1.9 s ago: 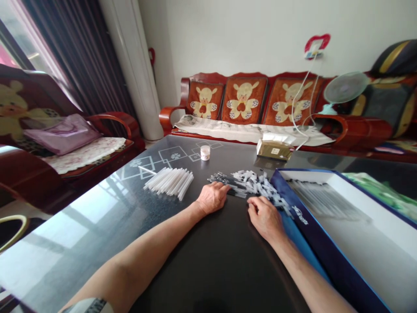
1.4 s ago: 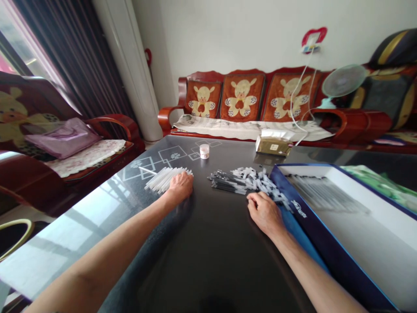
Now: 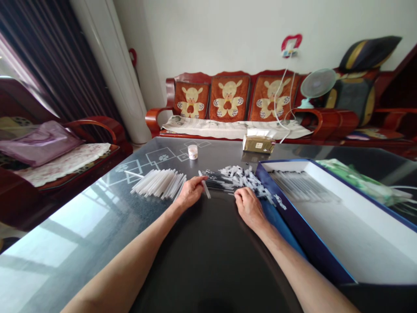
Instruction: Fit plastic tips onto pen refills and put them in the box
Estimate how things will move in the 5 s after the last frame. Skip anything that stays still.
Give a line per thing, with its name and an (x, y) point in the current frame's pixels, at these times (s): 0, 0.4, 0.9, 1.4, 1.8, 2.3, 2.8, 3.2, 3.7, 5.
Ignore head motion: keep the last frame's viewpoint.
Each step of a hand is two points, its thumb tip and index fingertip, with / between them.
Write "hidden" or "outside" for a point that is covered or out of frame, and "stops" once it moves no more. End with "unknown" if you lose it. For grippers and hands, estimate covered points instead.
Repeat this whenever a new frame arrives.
translucent pen barrel: (205, 184) (202, 179) (202, 177) (204, 182) (219, 194) (213, 194) (206, 194) stops
thin black pen refill: (223, 191) (232, 182) (232, 182) (229, 183) hidden hidden hidden hidden hidden hidden
left hand: (199, 186)/(207, 179) (207, 184)/(207, 183) (198, 183)/(204, 176) (202, 185)/(208, 183) (218, 202)/(229, 191) (211, 198)/(224, 188) (217, 196)/(220, 192) (218, 196)/(220, 193) (218, 196)/(219, 194) (221, 200)/(223, 197)
right hand: (238, 194)/(235, 197) (247, 189)/(245, 189) (246, 190)/(244, 190) (244, 191)/(242, 191) (235, 196)/(230, 189) (254, 201)/(252, 197) (241, 197)/(235, 191) (236, 198)/(231, 191) (243, 206)/(229, 198) (228, 200)/(225, 197)

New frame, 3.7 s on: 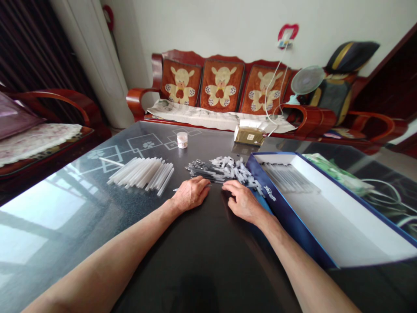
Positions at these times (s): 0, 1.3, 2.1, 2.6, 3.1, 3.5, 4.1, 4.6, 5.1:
translucent pen barrel: (195, 186) (196, 188) (198, 189) (197, 190) (197, 189) (198, 189) (204, 174) (203, 172) (209, 175)
left hand: (209, 188)/(210, 185) (212, 192)/(214, 189) (212, 193)/(214, 192) (213, 194)/(215, 194) (213, 194)/(215, 193) (213, 194)/(215, 194) (208, 178)/(204, 186) (205, 179)/(209, 172) (214, 177)/(212, 178)
right hand: (234, 197)/(220, 190) (219, 192)/(216, 189) (218, 192)/(216, 189) (222, 187)/(217, 191) (220, 189)/(217, 190) (218, 189)/(215, 191) (224, 184)/(218, 186) (220, 188)/(214, 191) (223, 188)/(218, 189)

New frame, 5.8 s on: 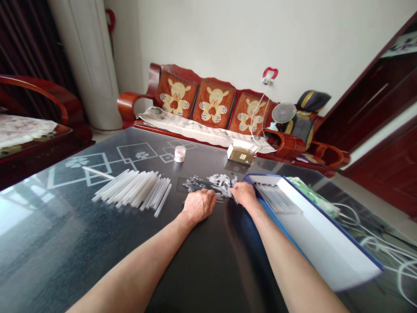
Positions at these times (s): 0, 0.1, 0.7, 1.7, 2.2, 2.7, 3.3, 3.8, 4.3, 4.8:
translucent pen barrel: (210, 192) (210, 191) (211, 190) (213, 191) (221, 192) (289, 189) hidden hidden hidden hidden
translucent pen barrel: hidden hidden hidden hidden hidden hidden hidden hidden (176, 208) (191, 221)
left hand: (217, 196)/(211, 199) (217, 196)/(213, 195) (215, 196)/(216, 191) (210, 196)/(213, 197) (214, 194)/(219, 189) (211, 194)/(219, 182) (209, 196)/(214, 192) (184, 193)/(184, 191) (176, 186)/(181, 184) (191, 214)/(195, 216)
right hand: (234, 190)/(232, 193) (237, 189)/(234, 190) (226, 188)/(225, 186) (222, 191)/(221, 189) (222, 195)/(218, 193) (302, 197)/(298, 198) (289, 194)/(292, 198) (221, 211)/(214, 206) (223, 210)/(214, 204) (218, 212)/(213, 202)

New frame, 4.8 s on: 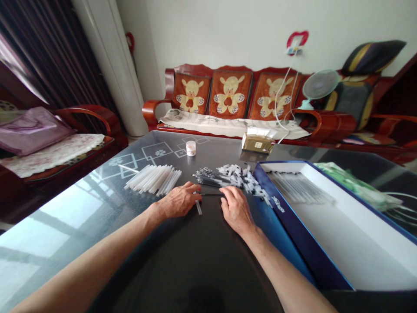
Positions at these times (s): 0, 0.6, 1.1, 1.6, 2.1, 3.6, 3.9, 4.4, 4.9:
translucent pen barrel: (198, 206) (206, 181) (200, 181) (203, 183) (204, 186) (206, 188) (206, 189) (204, 189) (208, 189)
thin black pen refill: (210, 194) (238, 179) (225, 182) (226, 187) hidden hidden hidden hidden hidden
left hand: (197, 200)/(202, 202) (216, 184)/(219, 177) (215, 181)/(216, 176) (218, 189)/(218, 186) (221, 190)/(221, 189) (218, 187)/(224, 180) (218, 187)/(224, 180) (222, 190)/(221, 192) (222, 191)/(226, 189)
right hand: (223, 199)/(219, 190) (242, 190)/(238, 184) (239, 191)/(231, 187) (239, 195)/(230, 189) (239, 188)/(237, 185) (252, 198)/(250, 181) (259, 193)/(254, 179) (243, 194)/(241, 190) (231, 191)/(229, 186)

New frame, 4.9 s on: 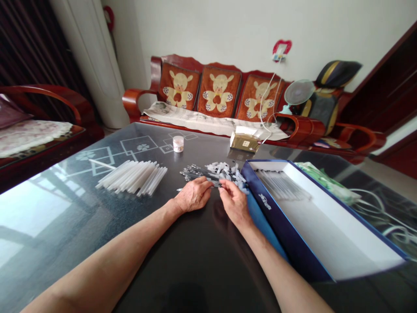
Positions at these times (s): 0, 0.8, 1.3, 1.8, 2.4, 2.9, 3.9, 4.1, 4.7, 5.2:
translucent pen barrel: (197, 187) (197, 189) (197, 190) (197, 189) (197, 188) (198, 187) (203, 173) (202, 181) (207, 184) (209, 188)
left hand: (211, 189)/(215, 187) (212, 191)/(216, 186) (212, 192)/(215, 189) (213, 192)/(211, 194) (212, 194)/(211, 194) (213, 194)/(211, 195) (205, 177)/(207, 173) (208, 184)/(209, 181) (209, 187)/(212, 183) (211, 191)/(209, 191)
right hand: (221, 189)/(219, 184) (218, 188)/(217, 185) (216, 189)/(216, 187) (221, 184)/(216, 192) (217, 189)/(215, 191) (216, 190)/(214, 193) (222, 192)/(216, 189) (242, 196)/(233, 196) (224, 190)/(222, 187) (222, 191)/(217, 188)

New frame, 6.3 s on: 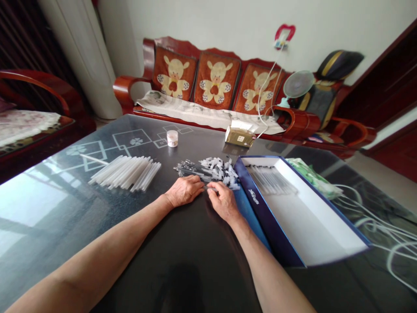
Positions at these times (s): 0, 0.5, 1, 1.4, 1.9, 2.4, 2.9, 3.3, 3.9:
translucent pen barrel: (206, 186) (243, 173) (270, 178) hidden hidden hidden hidden hidden hidden
translucent pen barrel: hidden hidden hidden hidden hidden hidden (168, 187) (173, 196) (192, 186)
thin black pen refill: hidden hidden hidden hidden hidden hidden hidden (190, 188) (204, 185)
left hand: (204, 189)/(202, 187) (196, 176)/(195, 158) (194, 177)/(200, 168) (194, 177)/(200, 173) (176, 175)/(175, 164) (164, 174)/(165, 175) (166, 191)/(172, 193) (173, 192)/(174, 195) (189, 187)/(193, 187)
right hand: (211, 189)/(207, 187) (253, 176)/(250, 174) (278, 182)/(276, 186) (273, 176)/(274, 177) (211, 198)/(206, 192) (212, 198)/(205, 194) (205, 195)/(198, 187) (203, 192)/(198, 184) (211, 186)/(208, 186)

